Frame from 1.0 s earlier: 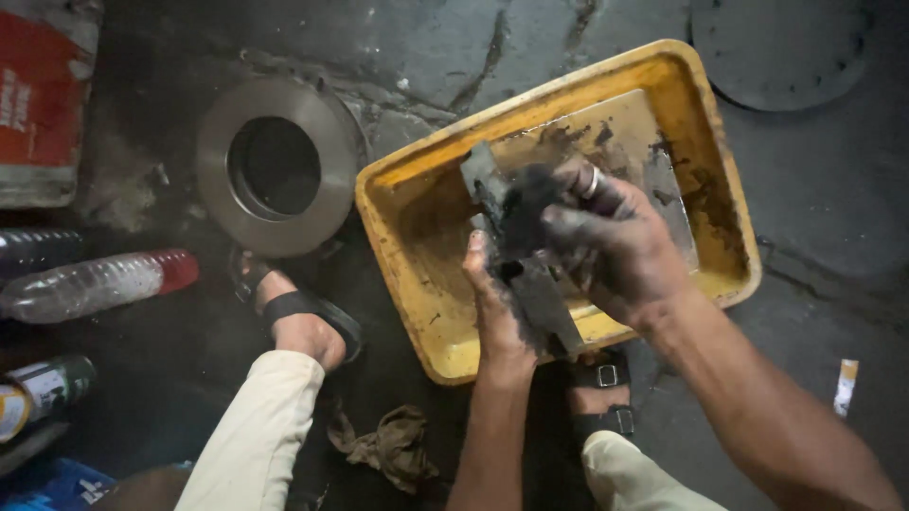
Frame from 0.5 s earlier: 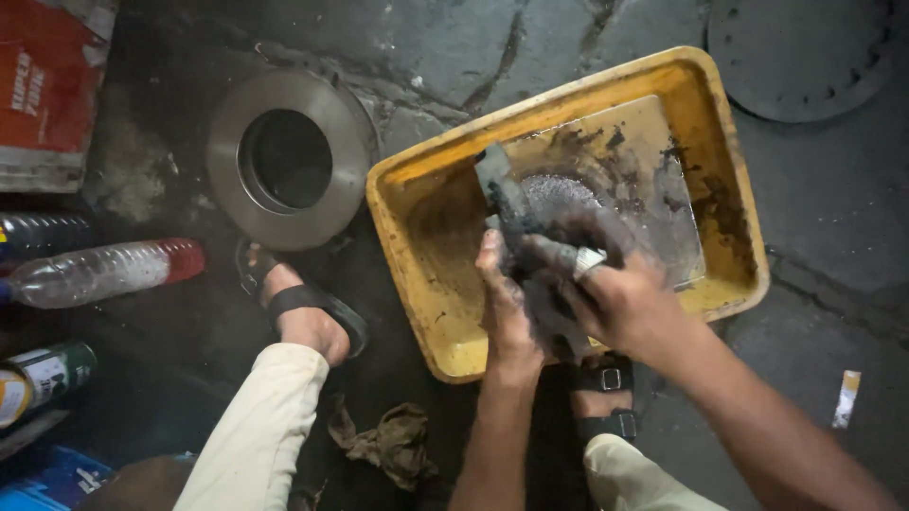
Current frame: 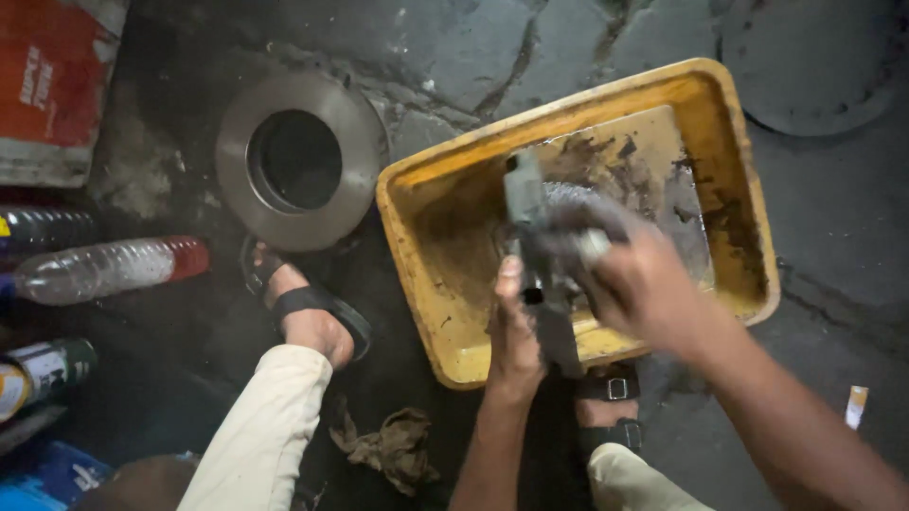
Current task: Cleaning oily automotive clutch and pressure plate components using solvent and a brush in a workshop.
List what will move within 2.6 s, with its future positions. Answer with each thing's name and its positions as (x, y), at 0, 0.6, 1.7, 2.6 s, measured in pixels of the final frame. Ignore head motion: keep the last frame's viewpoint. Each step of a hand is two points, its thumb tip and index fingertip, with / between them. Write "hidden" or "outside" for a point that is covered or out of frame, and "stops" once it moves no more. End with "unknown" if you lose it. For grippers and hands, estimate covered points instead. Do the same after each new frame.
dark scrubbing pad: (560, 253) (555, 239) (546, 157) (585, 169)
left hand: (498, 266)/(546, 252) (503, 264)/(549, 247) (508, 277)/(520, 260) (460, 299)/(515, 298)
right hand: (579, 279)/(545, 249) (582, 286)/(554, 271) (558, 178)/(535, 154) (593, 173)/(576, 155)

